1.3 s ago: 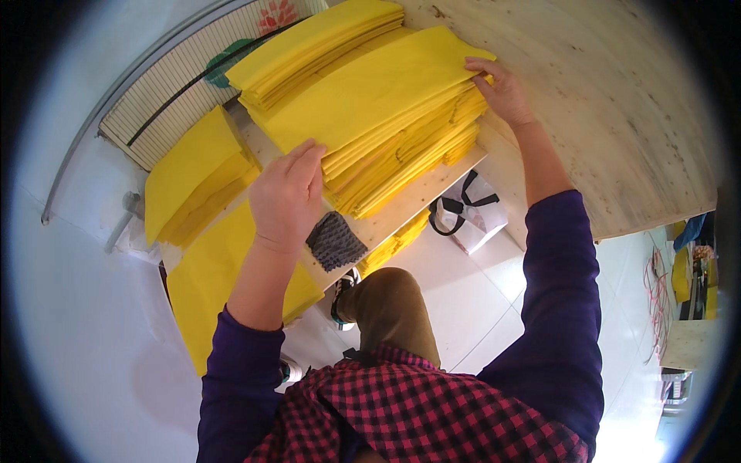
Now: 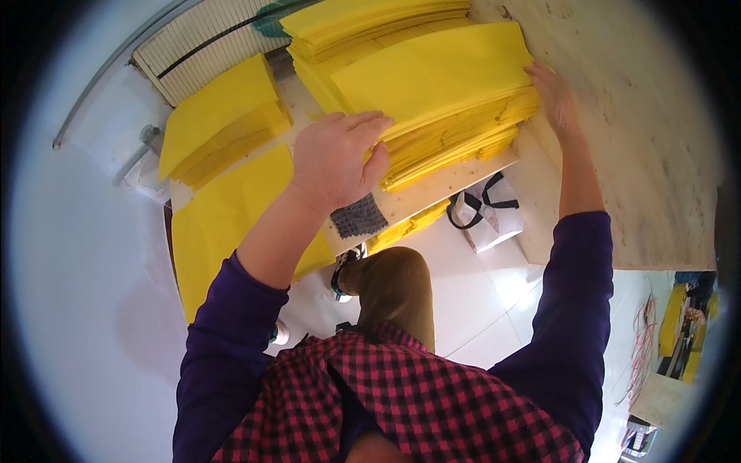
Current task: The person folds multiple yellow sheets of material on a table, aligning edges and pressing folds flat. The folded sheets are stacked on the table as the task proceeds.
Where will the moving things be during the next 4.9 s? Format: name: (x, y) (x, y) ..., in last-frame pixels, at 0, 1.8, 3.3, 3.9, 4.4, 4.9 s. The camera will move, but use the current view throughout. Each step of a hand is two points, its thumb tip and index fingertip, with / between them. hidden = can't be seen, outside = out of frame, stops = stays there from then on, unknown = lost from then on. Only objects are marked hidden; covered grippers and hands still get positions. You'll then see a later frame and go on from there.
stack of flat yellow sheets: (232, 226) (232, 226) (234, 244) stops
left hand: (374, 141)/(388, 124) (241, 148)/(233, 121) (194, 287)/(192, 279) (193, 268)/(193, 262) (188, 267)/(188, 262) (187, 275)/(187, 271)
right hand: (536, 76)/(531, 68) (497, 50)/(486, 22) (299, 206)/(303, 197) (297, 188)/(300, 179) (297, 185)/(301, 177) (297, 198)/(301, 187)

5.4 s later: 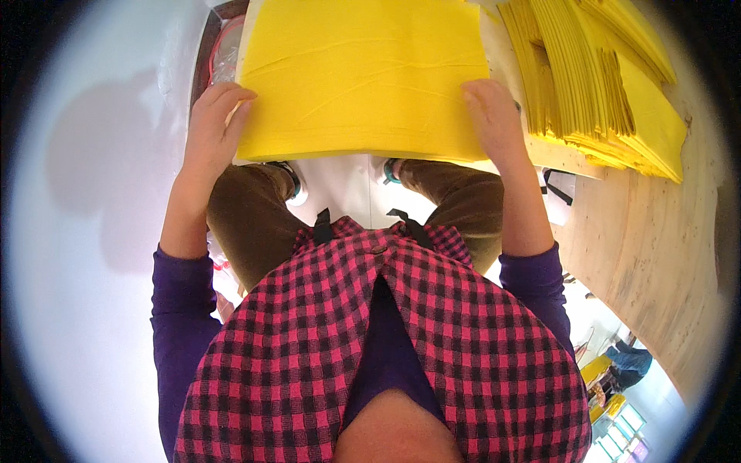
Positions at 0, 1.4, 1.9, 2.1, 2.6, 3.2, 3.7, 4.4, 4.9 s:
left hand: (247, 98)/(248, 93) (260, 92)/(260, 86) (257, 105)/(257, 99) (258, 88)/(258, 83) (260, 95)/(261, 78) (261, 104)/(265, 85) stops
right hand: (468, 90)/(469, 82) (457, 101)/(460, 88) (457, 109)/(461, 97) (462, 88)/(467, 77) (463, 98)/(469, 79) (479, 114)/(482, 96) (479, 106)/(482, 99) (484, 112)/(487, 99) (482, 112)/(484, 105)

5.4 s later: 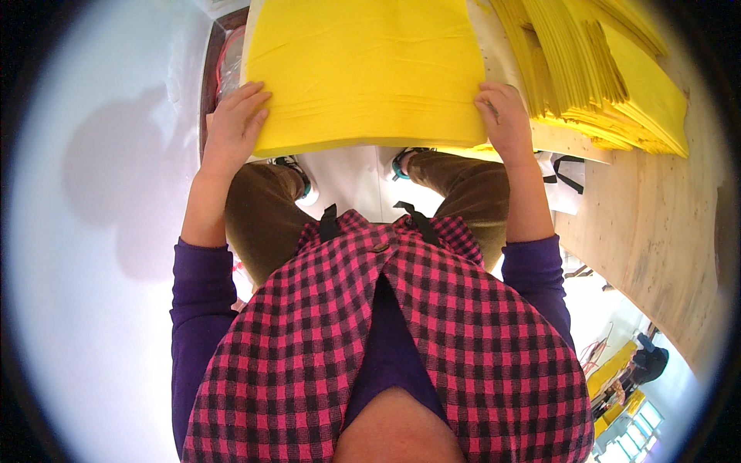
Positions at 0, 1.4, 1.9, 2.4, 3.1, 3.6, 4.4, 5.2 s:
stack of flat yellow sheets: (365, 66) (366, 66) (367, 66) (369, 66) (373, 64) (377, 67) (381, 62) (377, 60)
left hand: (262, 110)/(264, 94) (260, 110)/(264, 94) (260, 113)/(264, 98) (262, 110)/(262, 95) (386, 97)/(396, 80) (380, 98)/(389, 81) (380, 99)/(390, 82) (388, 108)/(392, 81)
right hand: (480, 102)/(482, 97) (478, 108)/(479, 101) (479, 108)/(480, 102) (481, 108)/(482, 98) (472, 127)/(474, 109) (471, 127)/(469, 112) (476, 119)/(475, 104) (473, 80)/(479, 70)

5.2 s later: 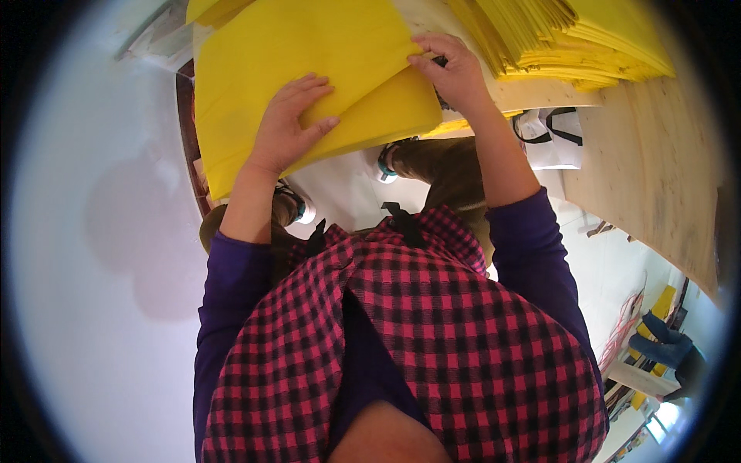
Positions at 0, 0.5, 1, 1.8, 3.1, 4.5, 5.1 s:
left hand: (332, 117)/(329, 89) (319, 107)/(317, 63) (317, 106)/(325, 65) (333, 115)/(335, 84) (319, 115)/(318, 62) (336, 127)/(329, 80) (319, 115)/(330, 74)
right hand: (412, 59)/(416, 47) (415, 35)/(419, 28) (454, 88)/(463, 84) (420, 78)/(425, 76) (362, 14)/(362, 15) (414, 57)/(418, 54) (369, 21)/(373, 17)

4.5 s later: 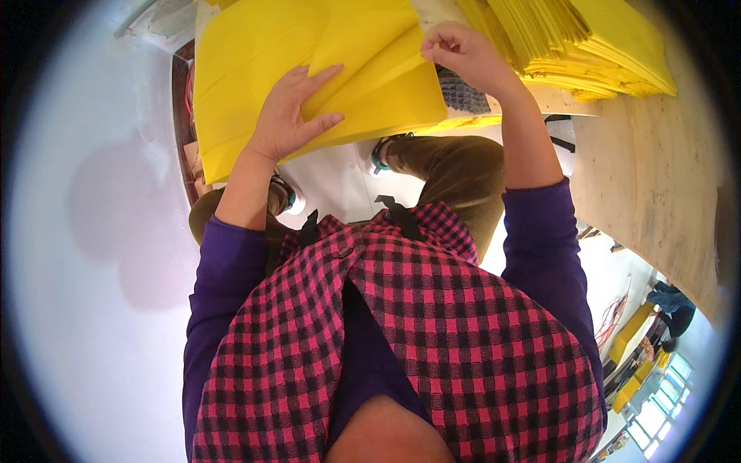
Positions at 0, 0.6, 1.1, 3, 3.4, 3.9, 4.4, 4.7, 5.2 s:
left hand: (339, 116)/(337, 68) (323, 102)/(340, 62) (320, 102)/(342, 77) (341, 129)/(345, 80) (340, 130)/(350, 90) (342, 131)/(345, 89) (335, 121)/(334, 100) (334, 118)/(336, 102) (326, 124)/(322, 97)
right hand: (423, 53)/(427, 51) (382, 13)/(385, 10) (437, 98)/(434, 83) (426, 75)/(427, 76) (412, 61)/(418, 62) (408, 43)/(411, 43) (395, 29)/(400, 27) (424, 48)/(424, 33) (395, 48)/(402, 36)

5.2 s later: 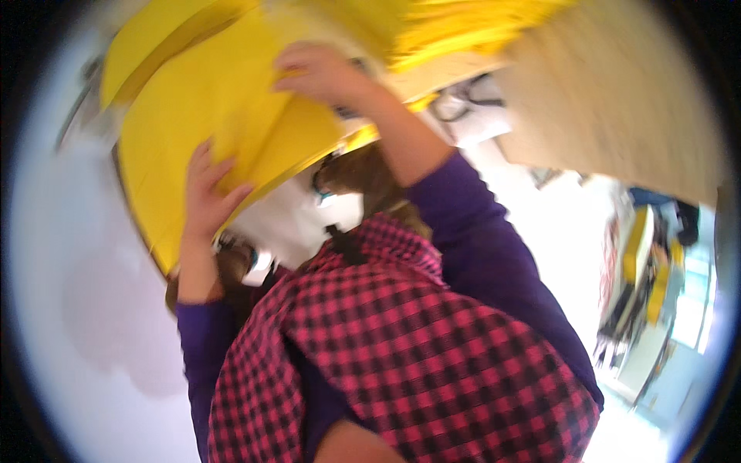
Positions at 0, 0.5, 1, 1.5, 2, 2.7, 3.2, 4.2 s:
stack of flat yellow sheets: (220, 133) (217, 123) (224, 120) (223, 123) (230, 120) (215, 141) (215, 148) (211, 150)
left hand: (245, 185)/(231, 163) (212, 169)/(200, 136) (205, 170)/(213, 150) (206, 171)/(216, 151) (210, 172)/(223, 151) (225, 169)/(238, 147) (226, 168)/(238, 147) (241, 176)/(233, 143)
right hand: (273, 92)/(277, 75) (239, 83)/(243, 81) (276, 78)/(277, 68) (297, 94)/(296, 92) (311, 98)/(307, 93) (335, 127)/(326, 112) (327, 121)/(326, 114) (272, 68)/(279, 63)

